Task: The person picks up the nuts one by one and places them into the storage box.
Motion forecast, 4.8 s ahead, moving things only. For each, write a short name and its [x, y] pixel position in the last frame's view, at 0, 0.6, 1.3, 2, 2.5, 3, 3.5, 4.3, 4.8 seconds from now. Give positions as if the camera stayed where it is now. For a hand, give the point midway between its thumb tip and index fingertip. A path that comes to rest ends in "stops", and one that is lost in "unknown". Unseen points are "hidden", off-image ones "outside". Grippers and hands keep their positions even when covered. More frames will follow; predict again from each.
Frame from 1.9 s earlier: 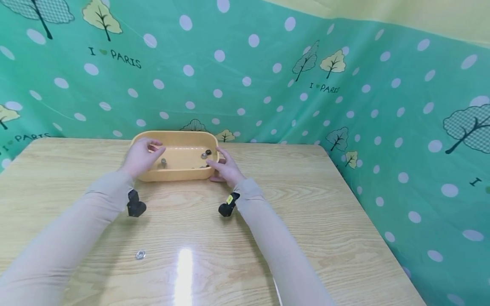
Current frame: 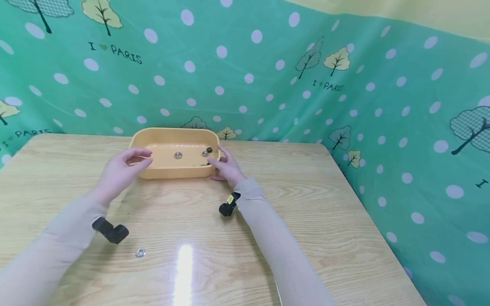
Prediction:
left hand: [146, 157] [134, 193] [141, 233] [146, 258] [144, 260] [142, 261] [132, 262] [132, 263] [133, 257]

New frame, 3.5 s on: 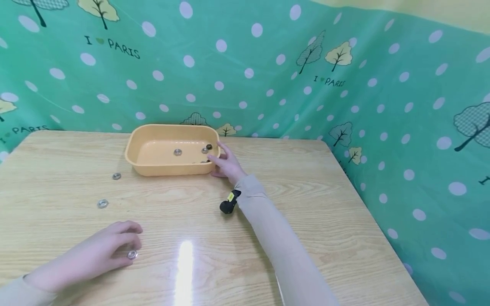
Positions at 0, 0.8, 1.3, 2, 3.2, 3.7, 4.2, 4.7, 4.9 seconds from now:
silver hex nut: [132, 254] [133, 255] [136, 249] [141, 239] [160, 194] [161, 174] [162, 160] [165, 154] [165, 152]
left hand: [131, 259] [131, 260] [132, 254] [137, 242] [155, 197] [155, 177] [156, 160] [160, 155] [160, 153]

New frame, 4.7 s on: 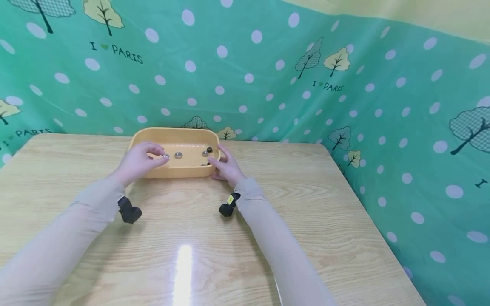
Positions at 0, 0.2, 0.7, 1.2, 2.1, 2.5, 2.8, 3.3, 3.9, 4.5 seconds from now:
left hand: [161, 157] [161, 155] [163, 156] [159, 153] [156, 154] [155, 155] [152, 157] [123, 159] [82, 185] [68, 202]

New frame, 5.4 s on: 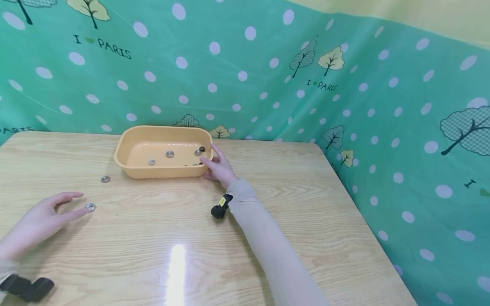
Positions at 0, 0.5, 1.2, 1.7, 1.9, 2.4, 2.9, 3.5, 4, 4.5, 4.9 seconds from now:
silver hex nut: [90, 207] [90, 207] [90, 208] [88, 208] [88, 208] [88, 208] [89, 202] [89, 196] [97, 195] [105, 193] [114, 190]
left hand: [78, 200] [83, 206] [86, 207] [85, 209] [84, 209] [83, 209] [84, 202] [83, 197] [92, 197] [100, 194] [110, 191]

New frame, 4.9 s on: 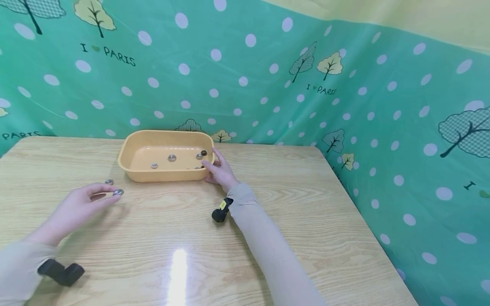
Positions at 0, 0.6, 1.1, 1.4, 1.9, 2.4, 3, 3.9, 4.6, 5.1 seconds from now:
silver hex nut: [118, 192] [133, 185] [149, 175] [154, 168] [162, 159] [168, 155] [171, 156] [172, 162] [166, 159] [166, 159]
left hand: [114, 194] [129, 186] [145, 177] [150, 171] [158, 160] [166, 156] [167, 157] [168, 155] [157, 155] [151, 155]

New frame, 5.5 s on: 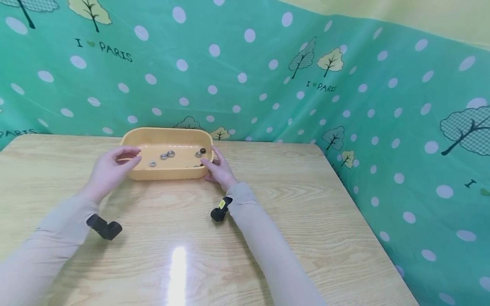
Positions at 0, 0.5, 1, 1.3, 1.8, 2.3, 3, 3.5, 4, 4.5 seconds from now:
left hand: [133, 154] [114, 158] [100, 166] [99, 170] [98, 173] [103, 176] [103, 179] [101, 181] [99, 180] [104, 176]

